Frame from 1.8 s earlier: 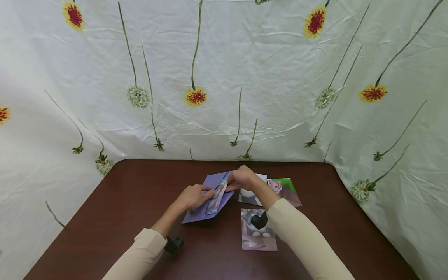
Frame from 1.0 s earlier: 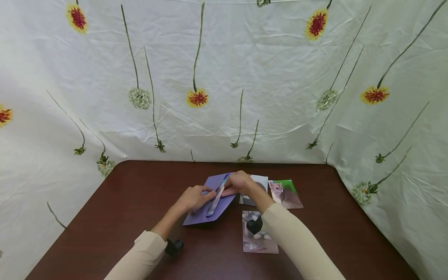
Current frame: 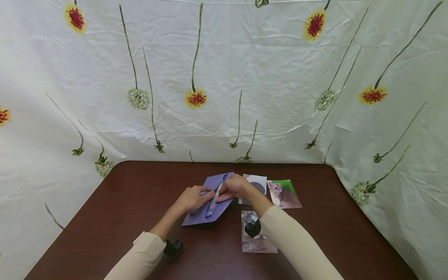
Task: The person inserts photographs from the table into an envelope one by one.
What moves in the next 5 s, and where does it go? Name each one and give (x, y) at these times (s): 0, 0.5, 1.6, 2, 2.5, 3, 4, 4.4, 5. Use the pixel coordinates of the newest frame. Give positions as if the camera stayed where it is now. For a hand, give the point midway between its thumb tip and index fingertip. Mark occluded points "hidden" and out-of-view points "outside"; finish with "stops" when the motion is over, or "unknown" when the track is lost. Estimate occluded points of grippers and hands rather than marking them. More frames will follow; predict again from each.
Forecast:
right hand: (210, 192) (210, 195) (212, 190) (220, 184) (241, 175) (265, 173) (285, 179) stops

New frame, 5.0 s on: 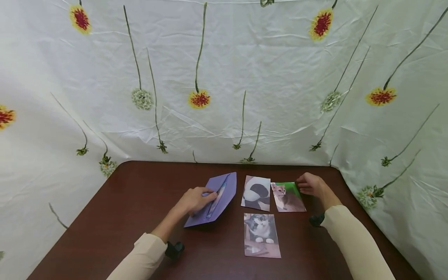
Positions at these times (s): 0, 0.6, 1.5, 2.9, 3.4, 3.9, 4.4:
kitten photograph with green background: (288, 197) (288, 196) (286, 200) (287, 192) (279, 187) (261, 185) (240, 192)
right hand: (289, 181) (288, 181) (286, 187) (289, 182) (282, 176) (266, 174) (244, 179)

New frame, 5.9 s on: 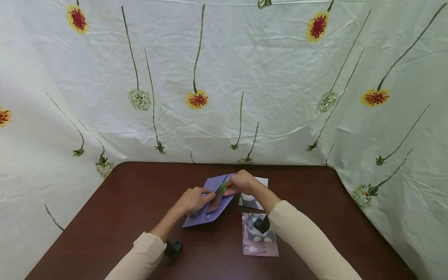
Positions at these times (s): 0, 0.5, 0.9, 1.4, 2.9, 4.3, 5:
right hand: (216, 186) (213, 190) (211, 193) (210, 192) (253, 185) (264, 211) (262, 214)

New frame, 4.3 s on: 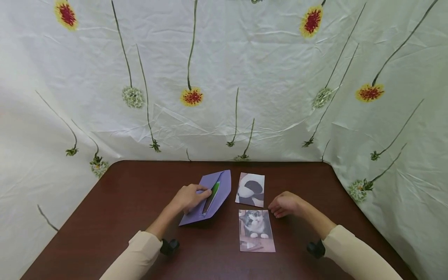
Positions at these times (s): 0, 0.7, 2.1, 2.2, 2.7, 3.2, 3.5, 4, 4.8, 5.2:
gray and white cat photograph: (255, 230) (255, 230) (255, 223) (255, 222) (256, 220) (254, 213) (253, 204) (247, 190) (231, 189) (227, 191)
right hand: (260, 208) (258, 211) (256, 203) (256, 203) (255, 201) (254, 196) (254, 188) (251, 177) (237, 175) (232, 177)

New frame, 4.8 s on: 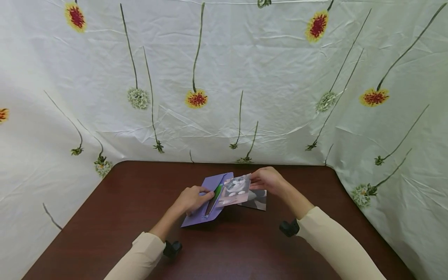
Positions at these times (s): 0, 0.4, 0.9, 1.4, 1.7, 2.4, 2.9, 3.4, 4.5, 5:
gray and white cat photograph: (234, 191) (230, 193) (224, 195) (221, 195) (219, 194) (218, 194) (215, 197) stops
right hand: (240, 177) (235, 179) (228, 180) (222, 180) (219, 180) (216, 183) (214, 186) (211, 187) (222, 177) (249, 173)

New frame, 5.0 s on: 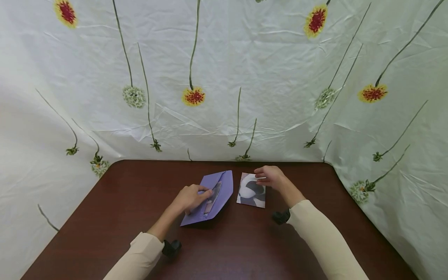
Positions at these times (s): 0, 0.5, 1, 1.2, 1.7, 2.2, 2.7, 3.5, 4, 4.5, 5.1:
photograph of black and white curled shape: (251, 190) (251, 190) (251, 190) (252, 189) (251, 190) (255, 189) (252, 178) (230, 191) (226, 194) (220, 197) (214, 199)
right hand: (247, 171) (257, 175) (257, 174) (257, 174) (257, 177) (261, 177) (258, 167) (236, 177) (232, 179) (223, 182) (214, 184)

